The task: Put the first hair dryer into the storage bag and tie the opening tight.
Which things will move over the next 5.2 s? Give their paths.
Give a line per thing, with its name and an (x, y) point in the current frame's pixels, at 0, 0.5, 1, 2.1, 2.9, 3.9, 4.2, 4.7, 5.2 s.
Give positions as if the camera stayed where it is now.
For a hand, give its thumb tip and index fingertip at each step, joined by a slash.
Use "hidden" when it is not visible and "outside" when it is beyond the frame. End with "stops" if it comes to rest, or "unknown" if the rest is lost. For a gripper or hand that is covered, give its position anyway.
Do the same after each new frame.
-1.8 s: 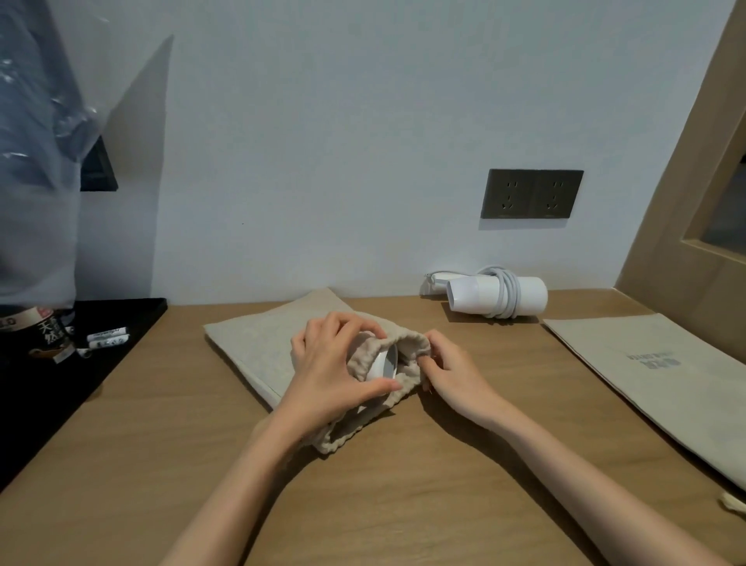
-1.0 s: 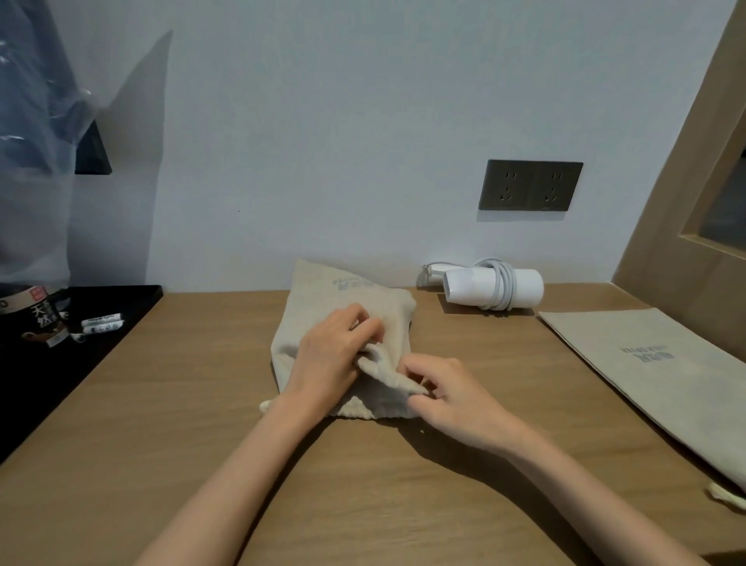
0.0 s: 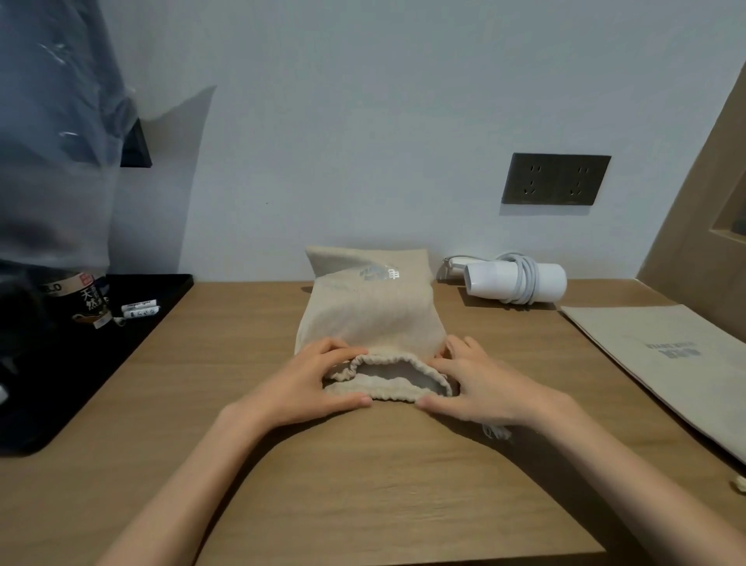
beige drawstring bag: (373, 321) (383, 308) (397, 263) (394, 331) (403, 359) (397, 353) (392, 341) (393, 318) (392, 313)
left hand: (370, 403)/(373, 350) (312, 292)/(315, 281) (319, 171)/(324, 152) (392, 376)/(374, 376) (424, 385)/(427, 336) (409, 377)/(392, 329) (401, 368)/(385, 336) (394, 340)/(382, 309) (367, 329)/(373, 315)
right hand: (414, 401)/(417, 377) (449, 290)/(457, 295) (490, 164)/(475, 165) (454, 340)/(463, 361) (442, 329)/(460, 325) (437, 351)/(419, 322) (433, 347)/(415, 325) (433, 331)/(415, 312) (431, 312)/(416, 303)

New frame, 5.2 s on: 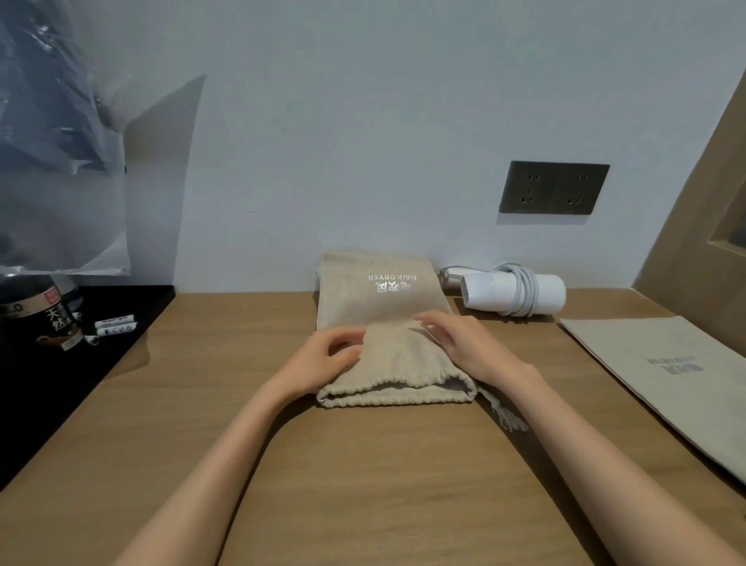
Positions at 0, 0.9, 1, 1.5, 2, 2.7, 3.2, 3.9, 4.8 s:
beige drawstring bag: (387, 329) (379, 329) (379, 330) (384, 329) (388, 320) (388, 318) (395, 320) stops
left hand: (361, 347)/(367, 332) (304, 401)/(304, 401) (300, 392)/(299, 395) (301, 371)/(288, 392) (263, 324)/(277, 328) (455, 392)/(464, 339) (491, 385)/(484, 373) (414, 395)/(391, 351) (332, 355)/(334, 382)
right hand: (428, 329)/(412, 318) (307, 403)/(309, 385) (297, 406)/(295, 384) (318, 385)/(309, 380) (368, 368)/(363, 367) (474, 397)/(492, 391) (514, 389)/(519, 391) (481, 382)/(475, 363) (493, 364)/(485, 374)

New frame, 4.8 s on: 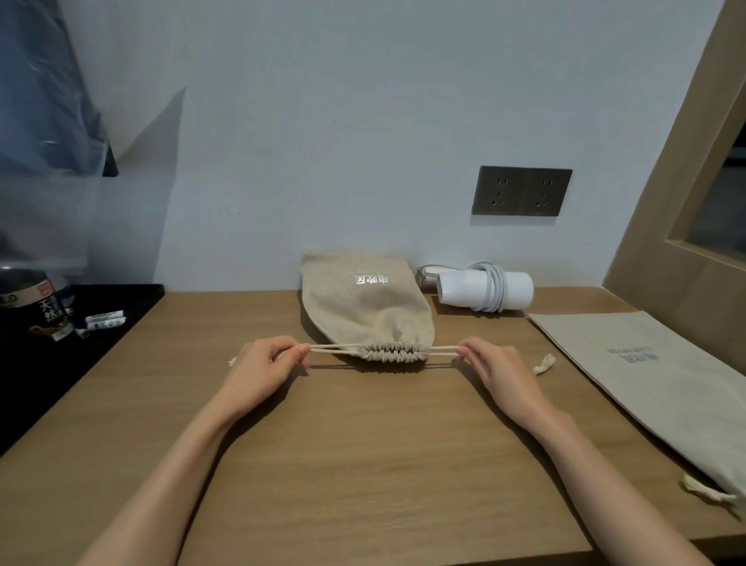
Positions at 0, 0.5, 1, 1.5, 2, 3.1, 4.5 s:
beige drawstring bag: (368, 309) (367, 311) (366, 310) (361, 306) (361, 314) (361, 306) (357, 290)
left hand: (307, 343)/(309, 368) (347, 348)/(334, 351) (363, 347)/(347, 366) (344, 330)/(313, 365) (327, 362)/(309, 379) (332, 366)/(326, 362) (371, 305)/(369, 326)
right hand: (459, 352)/(453, 362) (424, 353)/(424, 354) (409, 358)/(417, 379) (399, 336)/(435, 368) (430, 353)/(444, 379) (403, 357)/(401, 350) (362, 340)/(359, 373)

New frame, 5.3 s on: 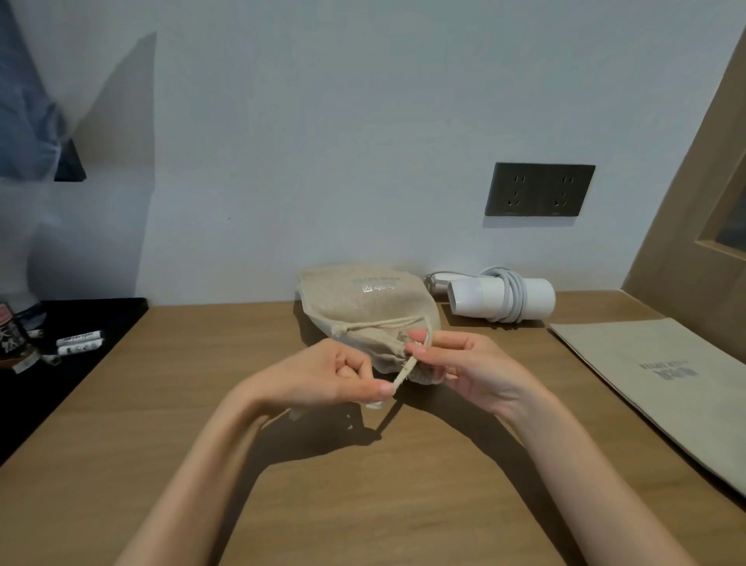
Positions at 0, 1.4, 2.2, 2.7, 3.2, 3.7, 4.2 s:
left hand: (399, 391)/(364, 403) (395, 357)/(409, 345) (365, 339)/(367, 352) (385, 329)/(396, 351) (390, 340)/(387, 372) (376, 324)/(386, 348) (399, 337)/(398, 358)
right hand: (410, 355)/(400, 341) (399, 353)/(400, 344) (441, 323)/(437, 340) (439, 316)/(423, 316) (434, 342)/(422, 341) (437, 321)/(420, 317) (390, 376)/(398, 394)

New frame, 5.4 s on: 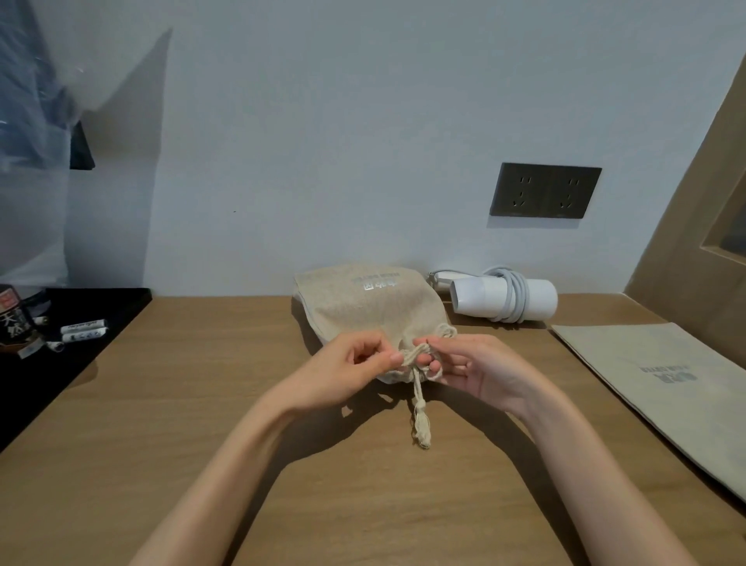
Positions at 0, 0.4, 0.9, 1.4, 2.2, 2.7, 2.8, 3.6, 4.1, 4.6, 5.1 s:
beige drawstring bag: (372, 315) (374, 316) (371, 318) (365, 325) stops
left hand: (404, 356)/(400, 374) (413, 401)/(422, 421) (403, 344)/(421, 339) (407, 350)/(420, 334) (391, 347)/(393, 350) (394, 338)/(403, 342) (394, 341)/(404, 349) (395, 336)/(387, 366) (382, 348)/(369, 372) (386, 326)/(386, 351) (368, 350)/(356, 377)
right hand: (424, 346)/(410, 347) (422, 357)/(414, 348) (421, 361)/(422, 348) (425, 357)/(412, 337) (425, 348)/(418, 338) (426, 342)/(429, 336) (422, 345)/(428, 340) (419, 337)/(425, 346) (425, 337)/(428, 346) (415, 339)/(424, 365) (428, 346)/(440, 376)

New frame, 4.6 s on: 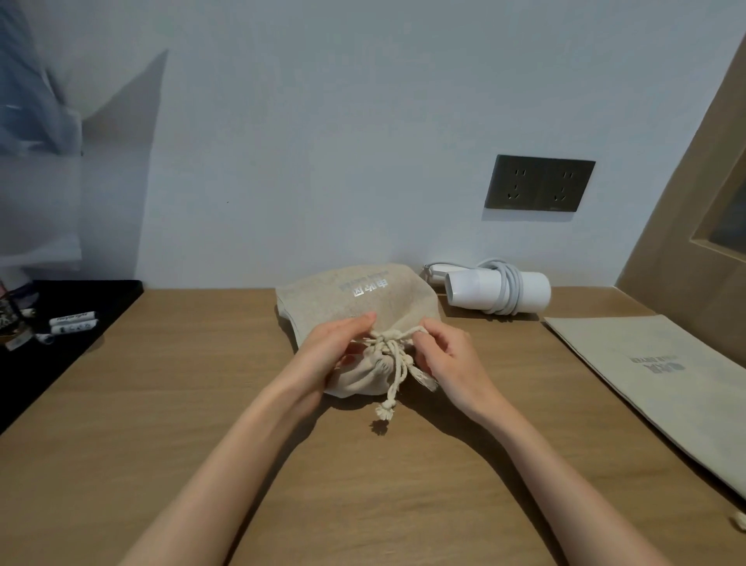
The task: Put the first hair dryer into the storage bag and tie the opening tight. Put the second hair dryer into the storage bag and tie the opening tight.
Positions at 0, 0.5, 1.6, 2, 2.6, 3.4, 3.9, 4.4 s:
beige drawstring bag: (676, 385) (676, 385) (676, 385) (676, 385) (676, 385) outside outside outside
left hand: (382, 316)/(381, 342) (363, 341)/(352, 368) (373, 369)/(370, 324) (344, 336)/(352, 302) (334, 313)/(338, 288) (440, 356)/(444, 318) (502, 410)/(502, 364) (470, 368)/(482, 317)
right hand: (410, 330)/(419, 356) (423, 337)/(435, 366) (387, 379)/(393, 331) (361, 345)/(372, 311) (404, 326)/(398, 312) (595, 398)/(580, 376) (543, 488)/(517, 461) (534, 496)/(504, 463)

